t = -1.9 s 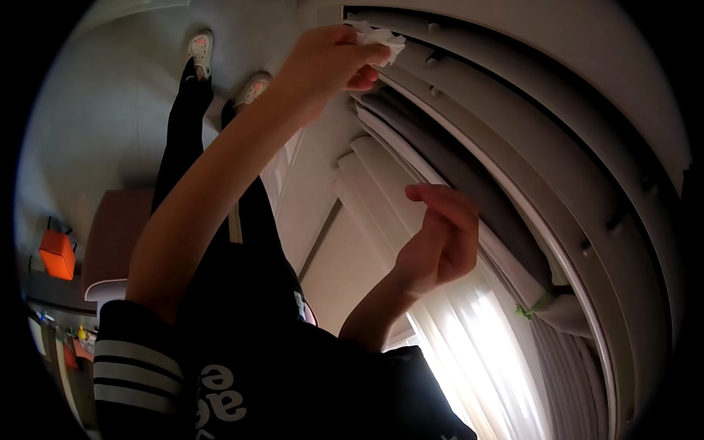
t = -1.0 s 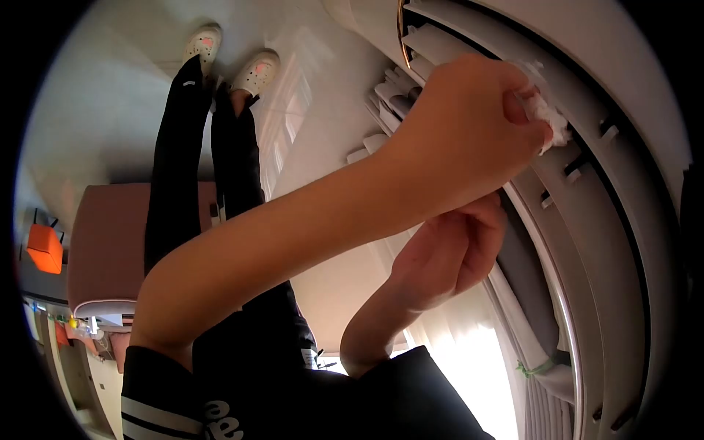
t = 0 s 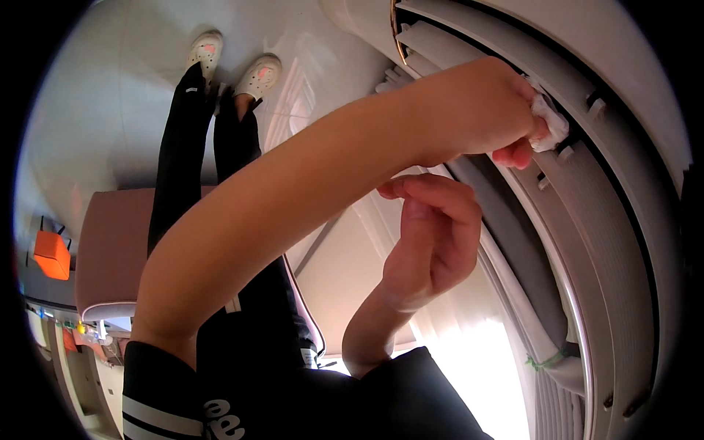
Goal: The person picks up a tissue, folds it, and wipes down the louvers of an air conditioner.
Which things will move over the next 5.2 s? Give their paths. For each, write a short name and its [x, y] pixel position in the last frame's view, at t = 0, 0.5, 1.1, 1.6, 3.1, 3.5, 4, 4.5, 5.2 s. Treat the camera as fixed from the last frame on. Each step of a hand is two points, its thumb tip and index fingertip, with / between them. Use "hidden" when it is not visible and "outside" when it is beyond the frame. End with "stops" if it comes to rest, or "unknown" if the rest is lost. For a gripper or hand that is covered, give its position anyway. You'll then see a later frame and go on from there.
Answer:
crumpled white tissue: [550, 123] [537, 78] [574, 68] [592, 97] [540, 208] [488, 180] [397, 86] [382, 36] outside
left hand: [539, 130]/[515, 153] [535, 89]/[521, 105] [567, 79]/[550, 98] [588, 94]/[573, 100] [528, 201]/[497, 216] [481, 180]/[476, 192] [397, 92]/[396, 97] [377, 40]/[372, 50] outside
right hand: [408, 197]/[415, 186] [405, 182]/[417, 166] [444, 194]/[464, 182] [435, 213]/[453, 203] [456, 268]/[462, 264] [442, 257]/[448, 255] [426, 209]/[429, 206] [410, 165]/[411, 151] [392, 79]/[392, 60]

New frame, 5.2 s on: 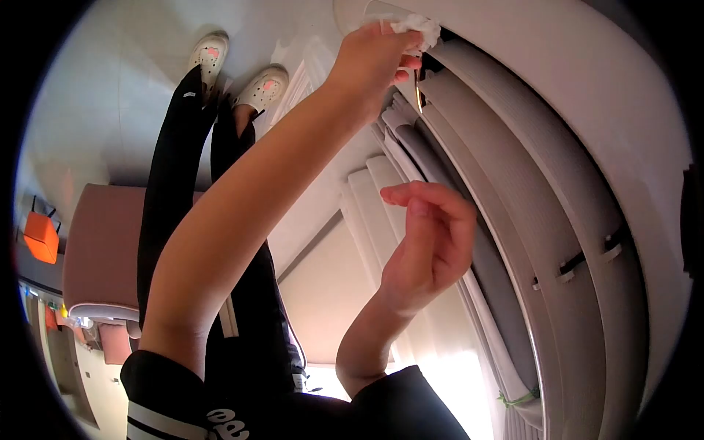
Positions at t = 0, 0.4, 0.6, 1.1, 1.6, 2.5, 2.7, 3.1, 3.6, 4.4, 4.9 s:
crumpled white tissue: [419, 30] [429, 55] [451, 68] [514, 143] [571, 269] [574, 265] [578, 297] [580, 296] [525, 275] [544, 317] [509, 277]
left hand: [419, 35]/[415, 37] [425, 57]/[421, 57] [446, 74]/[436, 65] [510, 153]/[500, 145] [563, 285]/[560, 253] [559, 275]/[558, 250] [558, 310]/[562, 286] [558, 303]/[561, 277] [512, 294]/[509, 260] [533, 326]/[530, 303] [508, 288]/[500, 268]
right hand: [415, 199]/[420, 187] [410, 205]/[413, 190] [408, 222]/[411, 207] [432, 272]/[442, 265] [455, 342]/[468, 337] [453, 347]/[459, 347] [460, 357]/[462, 361] [461, 363]/[462, 367] [441, 360]/[446, 356] [457, 350]/[462, 348] [448, 345]/[452, 344]

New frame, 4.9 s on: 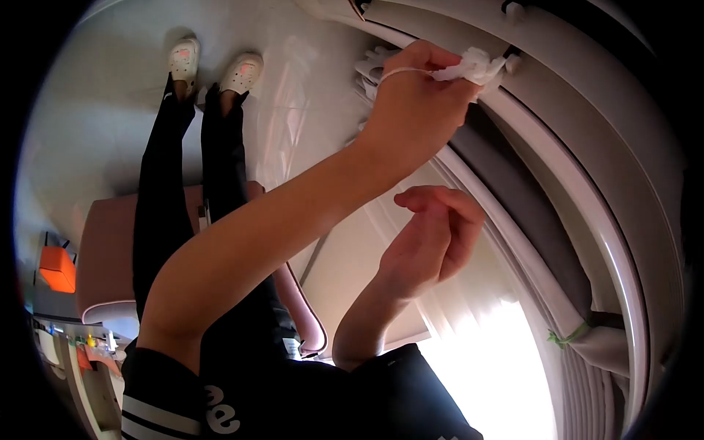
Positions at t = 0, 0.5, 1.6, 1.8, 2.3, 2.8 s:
crumpled white tissue: [476, 69] [412, 144] hidden hidden outside outside
left hand: [482, 80]/[461, 70] [406, 162]/[415, 141] unknown
right hand: [436, 200]/[440, 193] [428, 227]/[432, 218] unknown

